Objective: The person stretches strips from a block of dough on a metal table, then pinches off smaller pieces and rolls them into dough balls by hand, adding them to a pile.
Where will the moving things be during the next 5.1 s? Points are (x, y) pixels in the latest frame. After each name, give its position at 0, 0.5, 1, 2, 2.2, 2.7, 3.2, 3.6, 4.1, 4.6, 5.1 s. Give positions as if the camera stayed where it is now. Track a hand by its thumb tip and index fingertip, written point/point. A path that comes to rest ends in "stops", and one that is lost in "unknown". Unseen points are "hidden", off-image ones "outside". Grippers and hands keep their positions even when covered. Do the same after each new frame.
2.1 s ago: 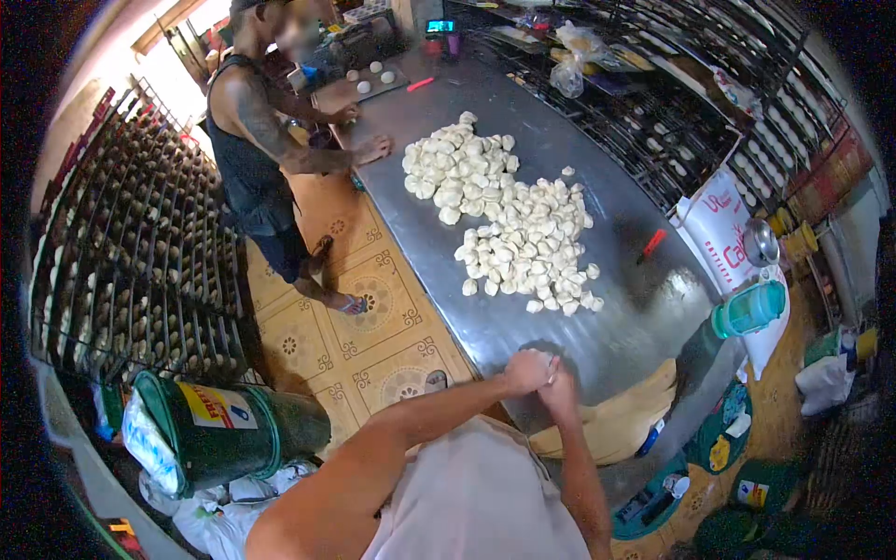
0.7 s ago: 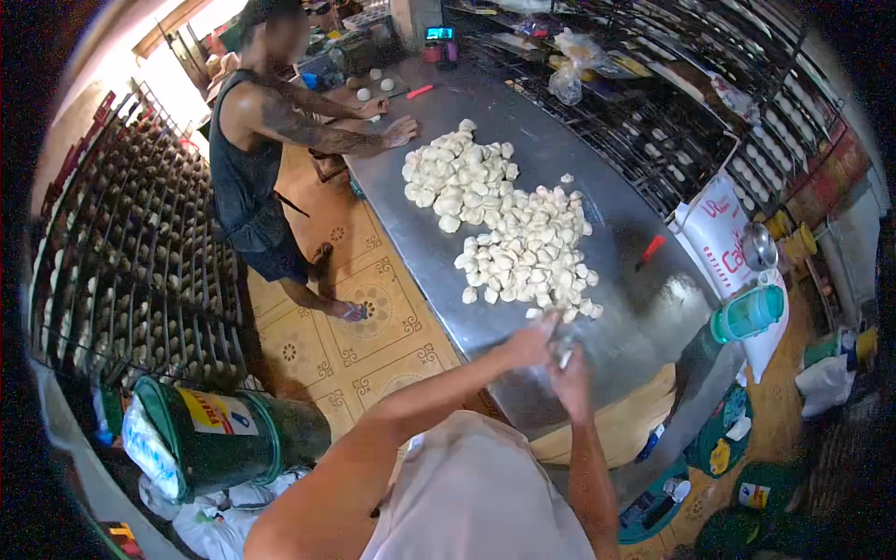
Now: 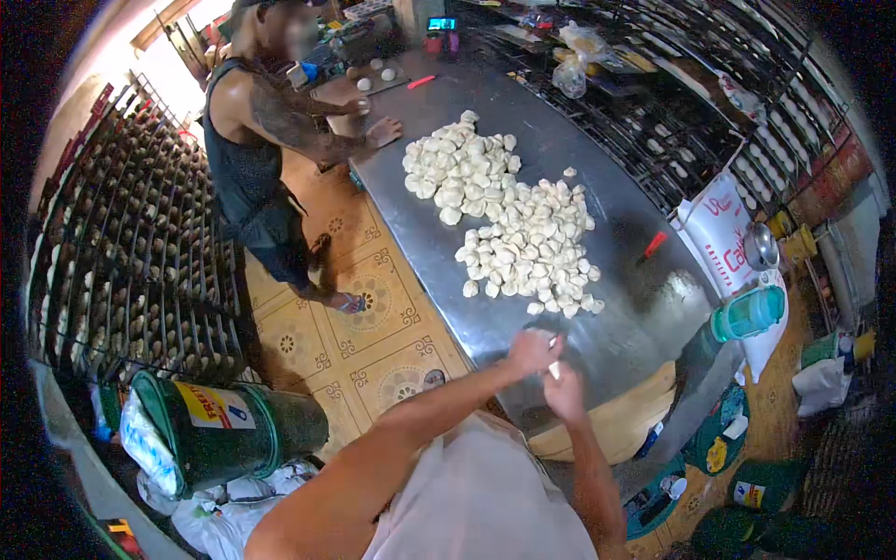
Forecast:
short dough strip: (556, 371) (543, 381) (536, 386) (530, 377) (547, 375) (540, 381) (539, 383) (537, 378) (541, 375) (535, 378) (534, 385)
left hand: (562, 341)/(549, 345) (542, 373)/(535, 369) (553, 335)/(540, 334) (556, 320)/(544, 319) (548, 360)/(551, 344) (548, 360)/(532, 368) (553, 378)/(547, 377) (550, 358)/(535, 368) (552, 365)/(548, 353) (545, 348)/(532, 354) (536, 389)/(524, 392)
right hand: (546, 373)/(554, 370) (536, 378)/(547, 363) (533, 387)/(538, 367) (531, 374)/(541, 354) (540, 370)/(549, 358) (526, 384)/(537, 376) (531, 386)/(543, 367) (526, 379)/(536, 366) (541, 370)/(553, 359) (526, 374)/(538, 361) (527, 388)/(535, 367)

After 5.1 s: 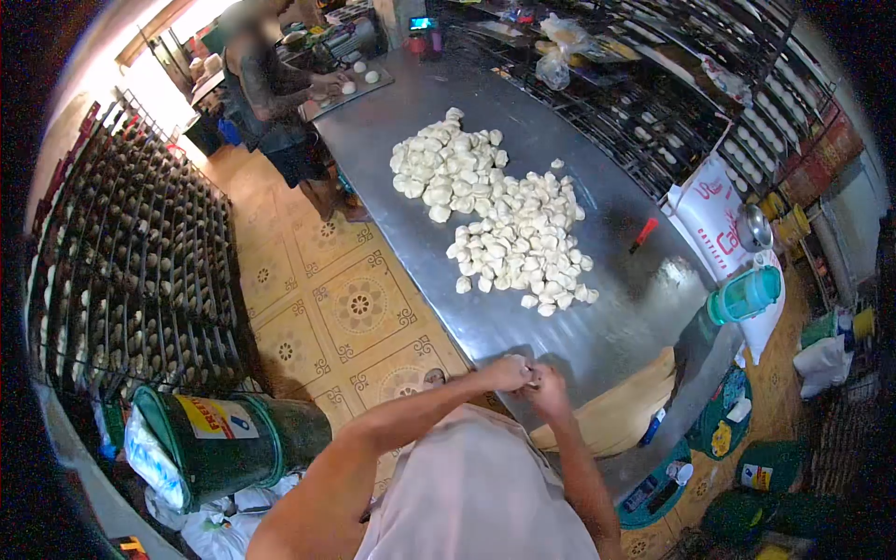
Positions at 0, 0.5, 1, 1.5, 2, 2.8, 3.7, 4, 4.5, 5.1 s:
short dough strip: (532, 378) (516, 376) (531, 387) (451, 359) (492, 402) hidden hidden hidden hidden hidden
long dough strip: hidden hidden hidden hidden hidden (631, 394) (514, 368) (522, 363) (547, 397) (553, 377)
left hand: (534, 382)/(523, 386) (533, 303)/(521, 304) (537, 380)/(525, 390) (521, 291)/(512, 280) (503, 407)/(511, 401) (672, 365)/(673, 342) (445, 310)/(448, 305) (484, 352)/(489, 317) (520, 377)/(515, 356) (530, 329)/(524, 295)
right hand: (525, 381)/(532, 360) (513, 379)/(522, 359) (524, 406)/(533, 392) (451, 358)/(459, 357) (502, 398)/(497, 410) (666, 387)/(676, 379) (518, 391)/(536, 374) (565, 419)/(588, 417) (605, 433)/(609, 419) (531, 348)/(552, 333)

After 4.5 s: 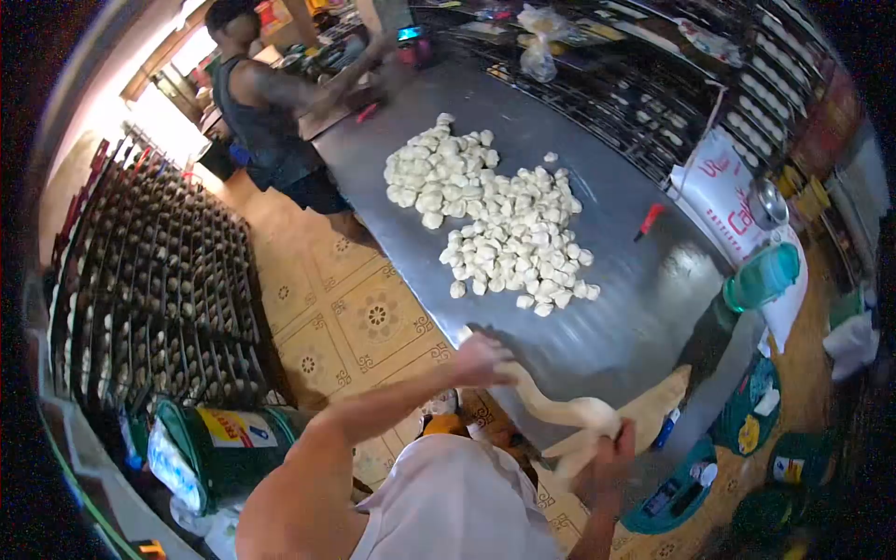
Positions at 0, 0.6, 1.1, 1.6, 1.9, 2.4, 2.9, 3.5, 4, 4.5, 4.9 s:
long dough strip: (539, 402) (549, 380) (525, 412) (553, 420) (557, 416) (556, 414) (559, 411) (566, 413) (550, 410) (566, 410) (561, 413)
small dough ball: hidden hidden hidden hidden hidden (473, 369) (462, 307) stops
left hand: (512, 381)/(507, 360) (522, 331)/(514, 296) (468, 376)/(464, 365) (476, 382)/(466, 396) (484, 389)/(473, 396) (487, 385)/(482, 367) (482, 362)/(480, 379) (495, 380)/(488, 380) (480, 332)/(472, 329) (496, 368)/(491, 376) (480, 327)/(474, 322)
right hand: (600, 440)/(605, 424) (526, 351)/(548, 334) (476, 386)/(486, 368) (463, 404)/(475, 396) (471, 412)/(479, 411) (472, 387)/(482, 372) (475, 390)/(485, 386) (483, 393)/(493, 374) (463, 391)/(470, 381) (481, 387)/(493, 374) (481, 388)/(490, 379)

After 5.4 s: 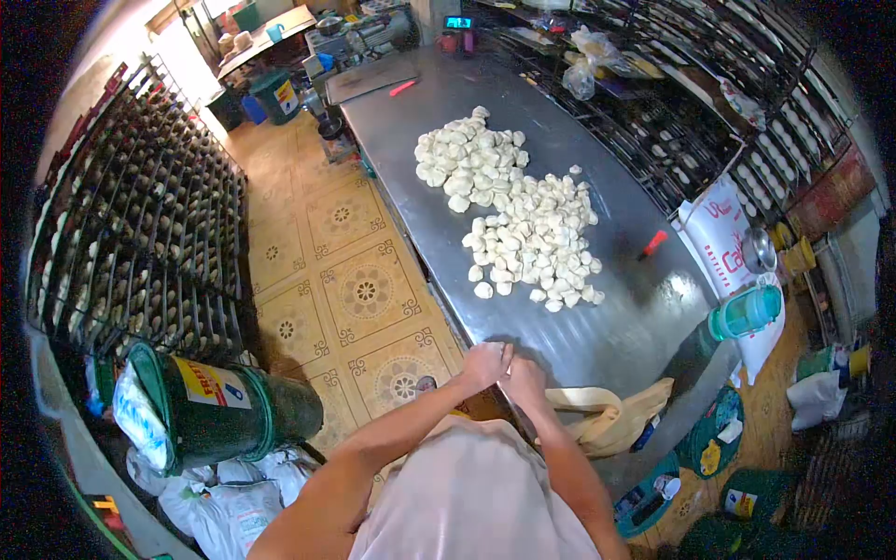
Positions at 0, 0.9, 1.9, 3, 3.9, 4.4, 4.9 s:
left hand: (512, 348)/(503, 355) (510, 336)/(500, 344) (501, 306)/(491, 291) (512, 360)/(500, 364) (513, 350)/(503, 359) (518, 371)/(514, 368) (518, 307)/(510, 306)

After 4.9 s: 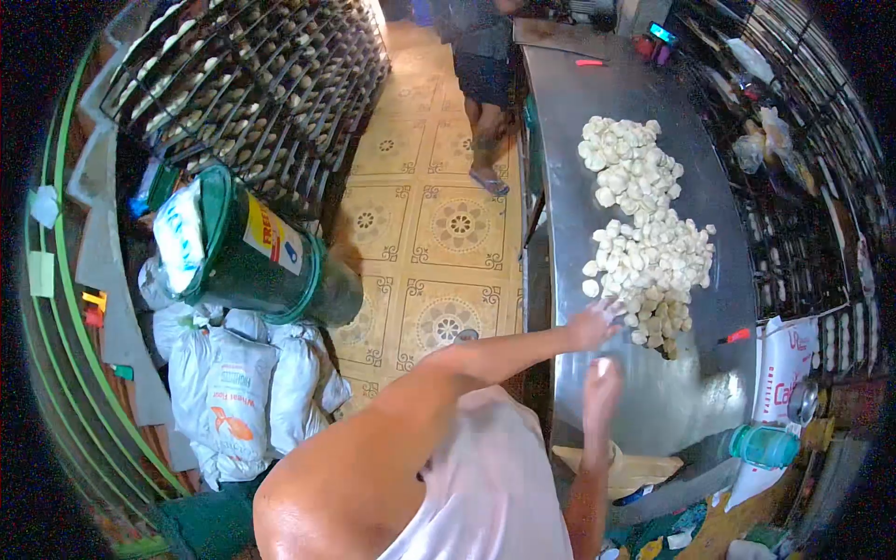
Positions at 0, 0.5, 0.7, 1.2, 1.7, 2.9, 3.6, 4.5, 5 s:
long dough strip: (610, 448) (601, 443) (607, 441) (600, 442) (611, 443) (601, 428) (609, 434) stops
small dough ball: hidden hidden hidden hidden (592, 358) (609, 323) stops
left hand: (619, 323)/(612, 317) (595, 366)/(584, 366) (606, 335)/(596, 339) (596, 376)/(582, 374) (600, 373)/(608, 360) (579, 376)/(575, 373) (608, 360)/(609, 348) (602, 375)/(605, 365) (610, 357)/(597, 355)
right hand: (593, 368)/(599, 364) (577, 375)/(584, 365) (579, 380)/(586, 370) (580, 379)/(588, 372) (602, 366)/(609, 363) (566, 387)/(585, 366) (599, 366)/(613, 360) (591, 369)/(604, 361) (588, 384)/(592, 383)

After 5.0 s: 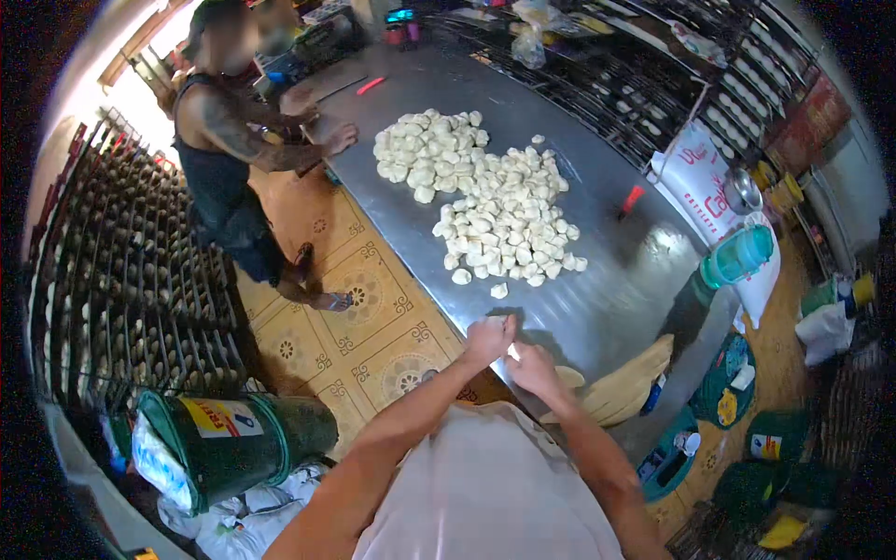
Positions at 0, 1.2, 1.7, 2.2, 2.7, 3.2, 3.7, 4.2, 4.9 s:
long dough strip: (563, 375) (514, 343) (520, 352) (516, 361) (511, 338) (515, 355) (516, 345) (514, 361) (517, 360)
left hand: (513, 319)/(505, 325) (519, 336)/(518, 329) (521, 318)/(513, 325) (518, 351)/(512, 350) (514, 289)/(505, 285) (520, 337)/(510, 343) (516, 350)/(517, 328) (520, 333)/(511, 345) (524, 343)/(514, 350)
right hand: (508, 357)/(513, 353) (506, 348)/(511, 329) (514, 359)/(520, 351) (509, 360)/(516, 345) (503, 352)/(508, 341) (507, 355)/(516, 349) (511, 352)/(517, 335) (506, 361)/(513, 359) (505, 358)/(514, 343)

